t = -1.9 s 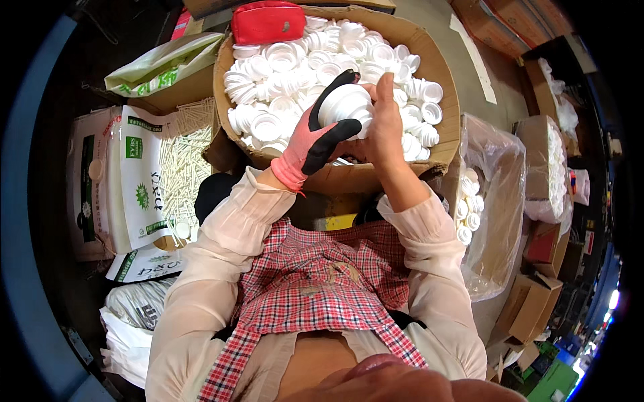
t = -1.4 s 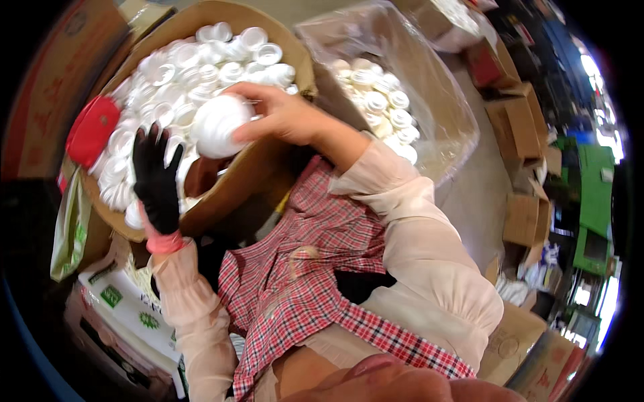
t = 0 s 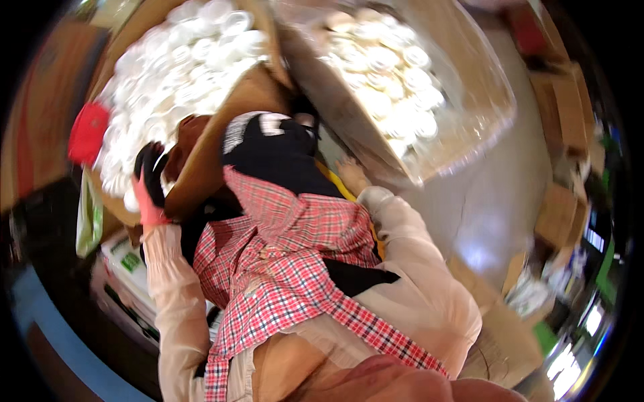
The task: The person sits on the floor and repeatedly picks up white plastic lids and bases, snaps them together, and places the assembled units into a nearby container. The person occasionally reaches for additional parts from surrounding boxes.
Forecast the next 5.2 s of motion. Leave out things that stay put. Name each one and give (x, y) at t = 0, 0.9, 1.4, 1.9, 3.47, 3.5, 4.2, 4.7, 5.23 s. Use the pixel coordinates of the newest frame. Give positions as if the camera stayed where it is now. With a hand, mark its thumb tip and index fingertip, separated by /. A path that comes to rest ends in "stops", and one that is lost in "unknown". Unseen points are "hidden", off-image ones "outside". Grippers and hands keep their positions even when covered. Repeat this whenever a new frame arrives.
white ribbed plastic cap: (297, 153) (171, 122) (146, 154) (146, 154) (105, 185) (104, 186) (113, 177) (120, 162) (449, 82)
cream round plastic lid: hidden hidden (122, 160) (133, 156) (113, 178) (113, 178) (123, 168) (126, 156) hidden
left hand: (147, 156)/(153, 143) (178, 163)/(175, 160) (115, 165)/(116, 153) (112, 164)/(125, 141) (122, 173)/(100, 161) (122, 173)/(99, 161) (121, 174)/(108, 145) (126, 163)/(132, 136) (144, 152)/(150, 132)
right hand: (343, 171)/(338, 163) (170, 109)/(168, 100) (148, 148)/(143, 142) (147, 148)/(141, 140) (138, 176)/(102, 164) (138, 175)/(102, 163) (102, 121)/(120, 133) (120, 149)/(127, 142) (446, 76)/(455, 77)

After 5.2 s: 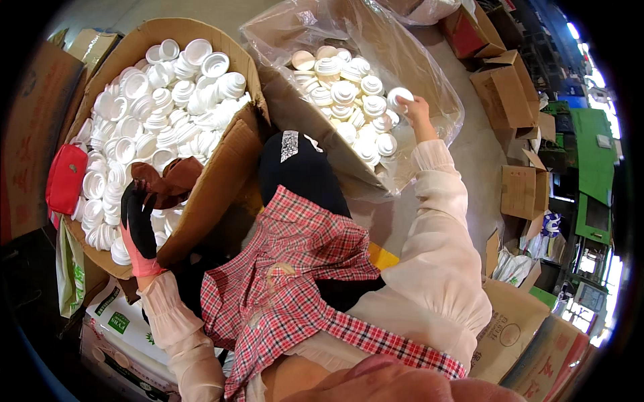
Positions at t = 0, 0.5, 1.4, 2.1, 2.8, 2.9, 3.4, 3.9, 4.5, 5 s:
white ribbed plastic cap: (399, 99) (390, 102) (386, 96) (386, 96) (386, 96) (386, 96) (386, 96) (386, 96) (386, 96) hidden
white ribbed cap assembled with lid: hidden hidden (349, 88) (327, 86) (306, 76) (314, 79) (314, 80) (307, 73) (293, 82) (310, 82)
left hand: (134, 203)/(137, 182) (161, 219)/(155, 199) (156, 223)/(149, 204) (160, 223)/(152, 203) (160, 218)/(154, 201) (161, 215)/(155, 199) (162, 214)/(155, 197) (201, 198)/(185, 166) (252, 110)/(234, 83) (107, 255)/(98, 241)
right hand: (396, 95)/(403, 94) (389, 100)/(403, 99) (344, 87)/(358, 80) (315, 95)/(332, 77) (299, 87)/(309, 66) (310, 88)/(317, 69) (311, 85)/(320, 73) (314, 88)/(314, 57) (304, 85)/(300, 74) (317, 90)/(323, 82)

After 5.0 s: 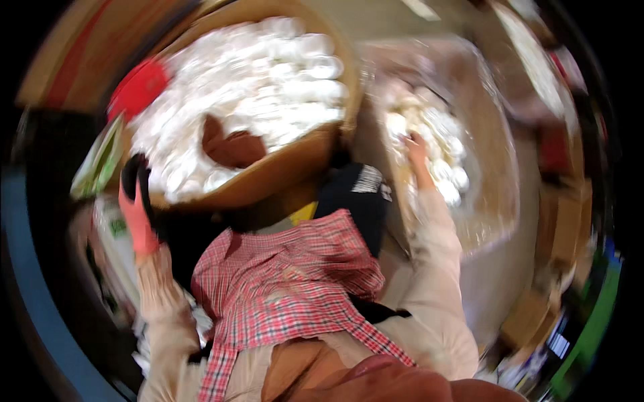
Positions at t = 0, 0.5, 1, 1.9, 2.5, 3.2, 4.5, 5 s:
brown cloth: (231, 146) (231, 146) (228, 139) (224, 140) (236, 145) (241, 144) (247, 144) (242, 148)
cream round plastic lid: hidden (192, 280) (180, 271) (158, 254) (216, 127) stops
cream round plastic lid: hidden (163, 204) (163, 204) (163, 204) (175, 185) hidden hidden hidden
cream round plastic lid: hidden (98, 261) (98, 261) (98, 261) (98, 261) hidden hidden (96, 239)
left hand: (143, 174)/(141, 158) (139, 263)/(140, 263) (192, 262)/(179, 266) (160, 244)/(157, 245) (185, 194)/(177, 178) (108, 238)/(94, 246) (91, 237)/(81, 238) (90, 247)/(84, 247)
right hand: (400, 136)/(409, 131) (293, 139)/(288, 136) (245, 163)/(247, 162) (237, 163)/(238, 161) (237, 159)/(239, 158) (243, 160)/(246, 158) (250, 159)/(256, 160) (243, 166)/(244, 164)

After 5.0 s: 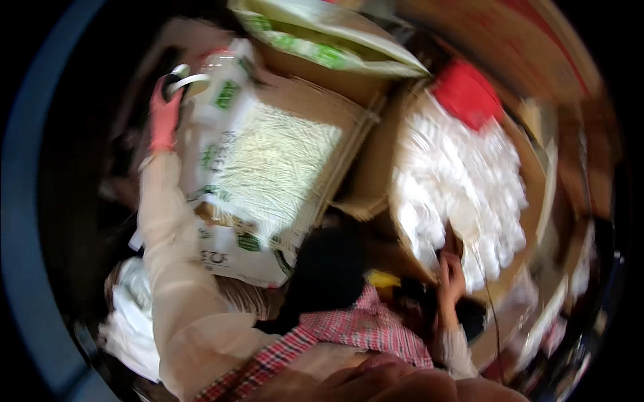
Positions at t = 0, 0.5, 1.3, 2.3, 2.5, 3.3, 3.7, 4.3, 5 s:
brown cloth: (451, 244) (443, 236) (483, 261) (474, 275) (479, 277) (472, 289) (474, 288) (470, 281) (477, 281)
cream round plastic lid: (189, 81) (423, 220) hidden hidden hidden hidden hidden hidden hidden
cream round plastic lid: (179, 73) (465, 181) (492, 225) (471, 250) hidden hidden hidden hidden hidden
cream round plastic lid: hidden hidden hidden hidden hidden (490, 242) (482, 253) (455, 205) hidden
left hand: (179, 87)/(170, 76) (478, 177)/(474, 168) (495, 232)/(510, 221) (486, 244)/(488, 235) (460, 205)/(462, 194) (500, 223)/(506, 234) (486, 243)/(495, 253) (450, 218)/(457, 195) (489, 239)/(495, 223)
right hand: (445, 262)/(444, 258) (447, 240)/(452, 229) (499, 256)/(509, 251) (497, 265)/(499, 260) (501, 271)/(502, 263) (478, 274)/(483, 272) (484, 272)/(492, 270) (488, 268)/(490, 262) (492, 264)/(498, 259)

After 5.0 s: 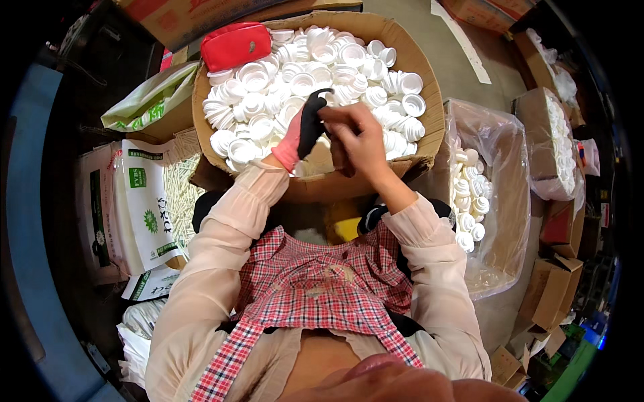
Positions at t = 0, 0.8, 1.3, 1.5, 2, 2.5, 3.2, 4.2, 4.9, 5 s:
brown cloth: (341, 151) (327, 171) (352, 156) (351, 144) (340, 142) (325, 166) (357, 157) (318, 162) (338, 156) (338, 156)
cream round plastic lid: (327, 109) (304, 111) hidden hidden hidden hidden hidden hidden hidden hidden
cream round plastic lid: hidden hidden hidden (338, 129) (325, 116) (323, 119) (333, 125) hidden hidden hidden
cream round plastic lid: hidden hidden hidden hidden hidden hidden hidden (315, 111) (282, 99) (275, 101)
left hand: (325, 109)/(329, 95) (301, 107)/(304, 93) (311, 115)/(309, 104) (336, 123)/(327, 113) (328, 117)/(330, 101) (319, 116)/(330, 108) (330, 120)/(324, 107) (322, 124)/(316, 96) (247, 77)/(293, 70) (239, 79)/(288, 74)
right hand: (340, 124)/(338, 114) (322, 156)/(324, 155) (355, 136)/(355, 126) (348, 122)/(347, 112) (340, 113)/(352, 119) (317, 143)/(321, 138) (364, 130)/(361, 122) (308, 140)/(308, 130) (387, 129)/(385, 110) (389, 120)/(384, 108)

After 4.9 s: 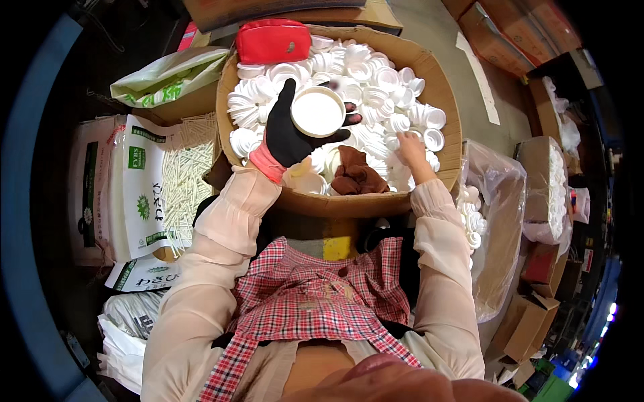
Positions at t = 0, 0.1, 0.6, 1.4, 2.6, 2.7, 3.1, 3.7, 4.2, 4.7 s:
cream round plastic lid: (318, 112) (311, 112) (332, 113) (354, 133) (367, 143) (365, 140) hidden hidden hidden hidden
white ribbed plastic cap: (408, 139) (405, 134) (393, 121) (370, 138) (374, 146) (371, 144) (474, 214) (467, 194) hidden hidden
cream round plastic lid: hidden hidden hidden hidden hidden hidden hidden hidden (312, 129) (289, 108)
left hand: (286, 80)/(335, 84) (278, 80)/(329, 86) (299, 89)/(343, 87) (362, 136)/(362, 106) (365, 159)/(364, 129) (355, 154)/(355, 127) (329, 110)/(338, 98) (299, 157)/(299, 132) (306, 136)/(307, 111) (249, 83)/(312, 81)
right hand: (397, 152)/(398, 133) (401, 144)/(398, 131) (416, 120)/(401, 95) (358, 163)/(385, 123) (415, 114)/(381, 132) (398, 117)/(375, 127) (468, 217)/(477, 213) (466, 196)/(467, 192) (320, 153)/(322, 131) (417, 150)/(423, 134)

